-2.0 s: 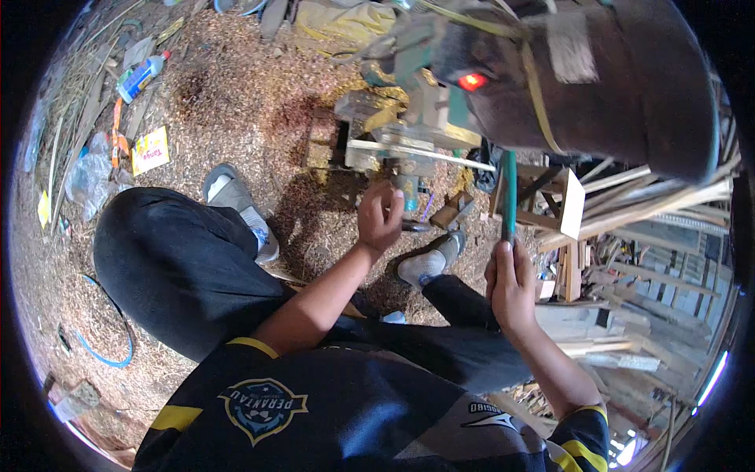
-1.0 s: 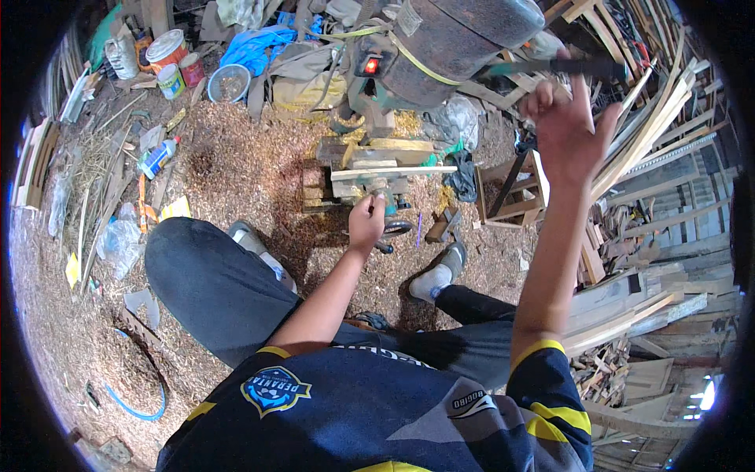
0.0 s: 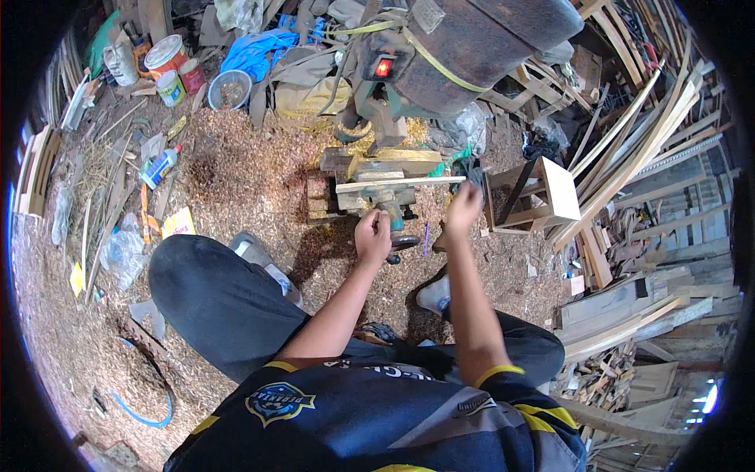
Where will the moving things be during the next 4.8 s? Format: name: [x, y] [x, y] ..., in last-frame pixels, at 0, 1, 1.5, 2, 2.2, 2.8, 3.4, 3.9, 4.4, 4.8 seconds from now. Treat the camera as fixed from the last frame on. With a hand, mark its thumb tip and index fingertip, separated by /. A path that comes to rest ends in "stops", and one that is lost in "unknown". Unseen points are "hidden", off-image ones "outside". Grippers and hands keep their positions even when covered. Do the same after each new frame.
green lever with black grip: hidden hidden hidden hidden hidden hidden [505, 51] outside [553, 62] [565, 86]
left hand: [388, 211]/[388, 220] [386, 213]/[386, 217] [380, 213]/[379, 220] [378, 212]/[376, 222] [378, 212]/[377, 219] [390, 211]/[385, 217] [379, 210]/[376, 220] [374, 218]/[371, 233] [373, 213]/[366, 233] [378, 216]/[374, 230]
right hand: [468, 183]/[466, 185] [384, 254]/[382, 251] [386, 256]/[389, 255] [389, 252]/[399, 257] [389, 253]/[401, 258] [404, 251]/[410, 255] [519, 43]/[500, 41] outside [653, 33]/[631, 43] [665, 92]/[638, 97]

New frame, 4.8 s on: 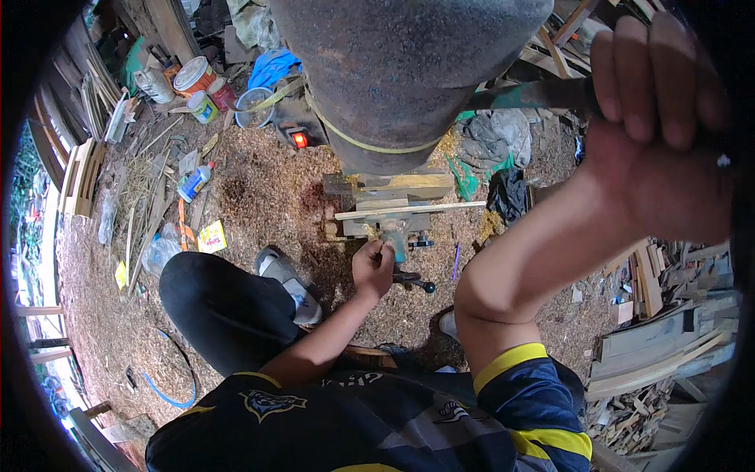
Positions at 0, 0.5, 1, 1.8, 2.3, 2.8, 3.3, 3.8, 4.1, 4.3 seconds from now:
green lever with black grip: [549, 94] [541, 156] [495, 203] [522, 219] [541, 237] [497, 260] [456, 246] [447, 227] [456, 232] [474, 245]

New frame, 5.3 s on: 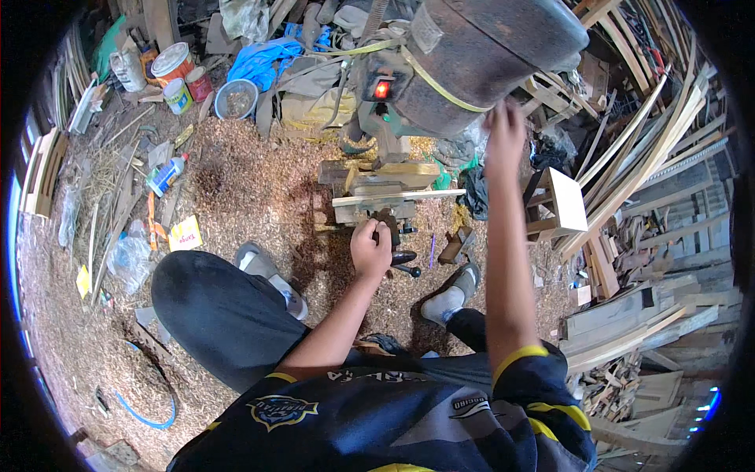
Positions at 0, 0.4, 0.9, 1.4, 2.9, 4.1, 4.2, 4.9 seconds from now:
green lever with black grip: hidden hidden hidden hidden [577, 80] [544, 180] [558, 169] hidden
right hand: [495, 107]/[491, 107] [422, 256]/[422, 263] [412, 260]/[411, 272] [411, 262]/[410, 275] [690, 66]/[668, 55] [608, 289]/[615, 226] [605, 261]/[622, 195] [519, 35]/[507, 28]

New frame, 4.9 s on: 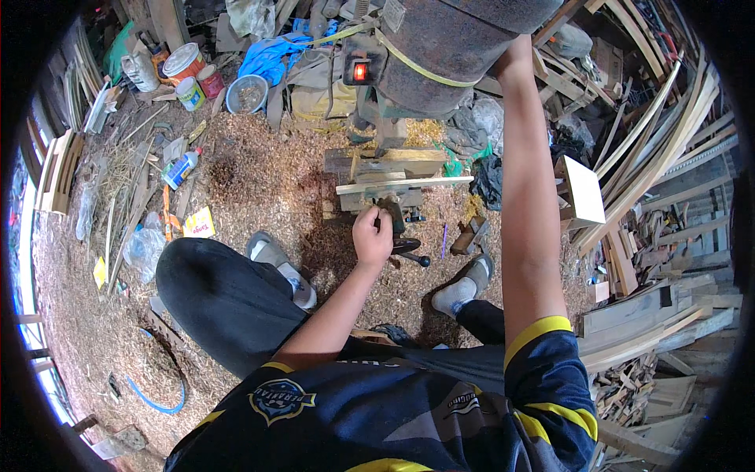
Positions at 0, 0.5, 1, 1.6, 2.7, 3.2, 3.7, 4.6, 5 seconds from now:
green lever with black grip: hidden hidden hidden hidden outside [573, 25] [560, 58] [508, 159] [525, 164]
left hand: [384, 211]/[378, 221] [380, 212]/[376, 221] [378, 211]/[375, 220] [375, 213]/[373, 220] [369, 219]/[368, 230] [372, 213]/[370, 224] [374, 216]/[371, 228] [373, 220]/[369, 228] [377, 214]/[374, 225]
right hand: [500, 11]/[488, 6] [453, 188]/[447, 197] [417, 251]/[413, 255] [418, 253]/[414, 255] outside [652, 8]/[644, 8] unknown

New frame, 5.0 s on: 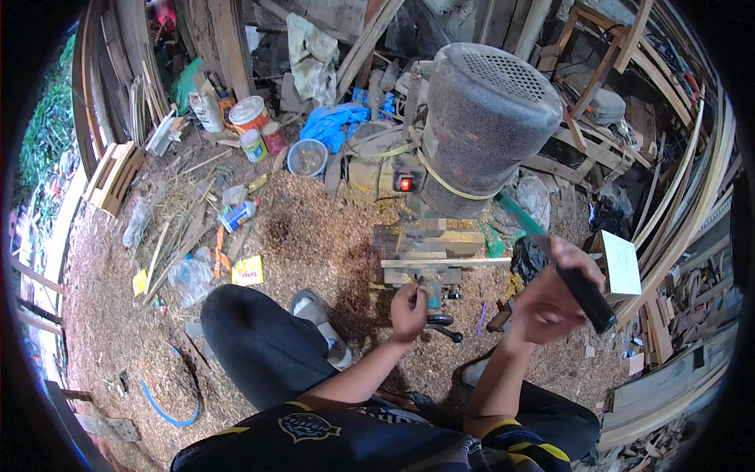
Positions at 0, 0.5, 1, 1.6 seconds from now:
green lever with black grip: [552, 254] [566, 22] [537, 25] hidden
right hand: [593, 330]/[586, 273] [565, 32]/[546, 26] [534, 166]/[528, 159] [456, 313]/[446, 322]

